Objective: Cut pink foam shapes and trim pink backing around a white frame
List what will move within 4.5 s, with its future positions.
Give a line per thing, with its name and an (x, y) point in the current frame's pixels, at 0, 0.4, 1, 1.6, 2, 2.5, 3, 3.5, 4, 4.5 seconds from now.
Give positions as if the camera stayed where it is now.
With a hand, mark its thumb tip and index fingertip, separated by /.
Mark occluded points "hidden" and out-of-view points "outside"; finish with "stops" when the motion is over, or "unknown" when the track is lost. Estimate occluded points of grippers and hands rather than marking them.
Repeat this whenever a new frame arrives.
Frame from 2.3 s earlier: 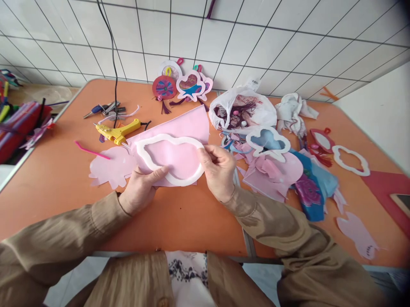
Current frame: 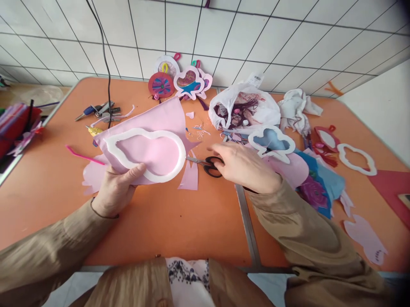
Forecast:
white cloud-shaped frame on pink backing sheet: (147, 149) (147, 149) (145, 146) (144, 148) (145, 149) (145, 149) (153, 156) stops
black-handled scissors: (207, 165) (207, 165) (197, 168) (225, 153) (212, 156) (206, 158) (203, 157) stops
left hand: (148, 162)/(138, 140) (144, 161)/(135, 140) (139, 159)/(133, 145) (141, 159)/(136, 141) (142, 161)/(138, 142) (142, 162)/(137, 142) (147, 168)/(147, 151) (149, 169)/(150, 153) (148, 169)/(150, 154) (148, 170)/(149, 163)

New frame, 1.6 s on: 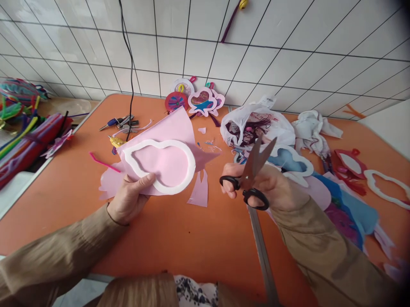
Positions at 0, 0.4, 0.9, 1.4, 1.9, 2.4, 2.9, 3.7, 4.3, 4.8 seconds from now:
white cloud-shaped frame on pink backing sheet: (160, 159) (161, 161) (161, 160) (168, 167) (169, 168) (169, 167) (169, 168) (169, 170) stops
black-handled scissors: (249, 177) (237, 179) (226, 178) (223, 177) (224, 178) (222, 179) (222, 179) (226, 181) (228, 181) (231, 183)
left hand: (158, 170)/(153, 151) (158, 172)/(154, 152) (158, 173)/(154, 152) (163, 179)/(162, 162) (164, 180)/(164, 164) (163, 180)/(164, 165) (163, 181)/(163, 173) (164, 182)/(162, 177) (164, 182)/(162, 173) (165, 183)/(163, 172)
right hand: (251, 198)/(222, 173) (256, 204)/(220, 183) (224, 197)/(212, 182) (222, 199)/(206, 182) (228, 197)/(210, 184) (220, 205)/(210, 185) (223, 206)/(211, 186) (227, 206)/(213, 186) (225, 202)/(214, 186) (236, 210)/(219, 190)

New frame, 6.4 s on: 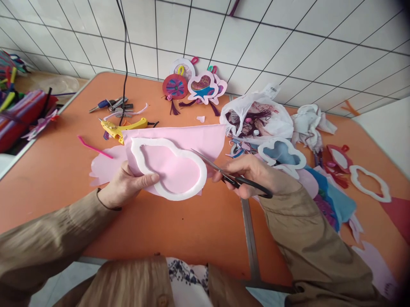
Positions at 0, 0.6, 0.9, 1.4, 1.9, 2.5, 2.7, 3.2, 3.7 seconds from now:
black-handled scissors: (229, 177) (226, 173) (221, 172) (218, 169) (227, 170) (239, 174) (238, 175) (231, 178) (232, 180)
left hand: (161, 177)/(159, 171) (164, 177)/(163, 166) (164, 173)/(164, 165) (165, 173)/(167, 161) (163, 173)/(163, 166) (162, 174)/(161, 165) (162, 176)/(161, 167) (166, 183)/(165, 180) (165, 182)/(165, 178)
right hand: (237, 197)/(213, 184) (238, 193)/(211, 183) (234, 192)/(208, 182) (224, 186)/(209, 178) (236, 192)/(216, 180) (246, 198)/(226, 185) (249, 197)/(225, 186) (240, 203)/(216, 186) (234, 200)/(221, 190)

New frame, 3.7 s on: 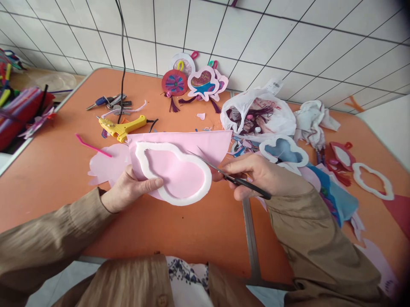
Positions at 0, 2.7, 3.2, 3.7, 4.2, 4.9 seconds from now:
white cloud-shaped frame on pink backing sheet: (175, 167) (176, 170) (173, 167) (171, 164) (169, 159) (156, 145)
black-handled scissors: (233, 179) hidden (243, 184) (254, 181) (249, 174) (206, 179)
left hand: (165, 182)/(164, 177) (164, 182)/(164, 180) (163, 179)/(164, 171) (162, 179)/(161, 172) (162, 173)/(161, 160) (153, 158)/(152, 146)

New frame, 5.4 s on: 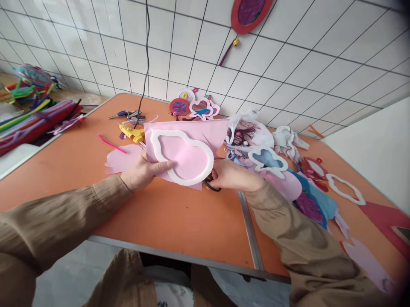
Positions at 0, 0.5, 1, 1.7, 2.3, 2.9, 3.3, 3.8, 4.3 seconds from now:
white cloud-shaped frame on pink backing sheet: (183, 153) (185, 157) (185, 157) (187, 160) stops
black-handled scissors: (211, 182) (220, 190) stops
left hand: (178, 162)/(177, 155) (178, 169)/(175, 163) (174, 172)/(174, 166) (176, 174)/(175, 175) (174, 178)/(175, 175) (173, 176)/(178, 169) (174, 178)/(178, 167) (175, 182)/(177, 170) (173, 181)/(177, 171)
right hand: (208, 185)/(209, 181) (218, 164)/(219, 167) (210, 160)/(203, 164) (209, 159)/(205, 160) (209, 157)/(209, 157) (211, 158)/(212, 148) (209, 158)/(218, 156) stops

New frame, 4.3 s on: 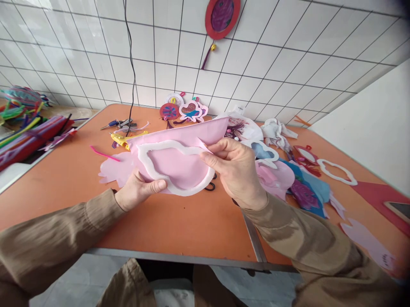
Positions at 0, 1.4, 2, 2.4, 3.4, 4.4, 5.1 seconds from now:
white cloud-shaped frame on pink backing sheet: (177, 161) (177, 165) (179, 162) (183, 157) (175, 167) (174, 169) (175, 171)
left hand: (165, 182)/(170, 173) (160, 164)/(168, 156) (157, 168)/(167, 169) unknown
right hand: (197, 154)/(206, 155) (195, 158)/(197, 148) (199, 151)/(204, 142) (198, 147)/(202, 141) (191, 164)/(193, 153) (190, 161)/(191, 151) (188, 162)/(190, 153)

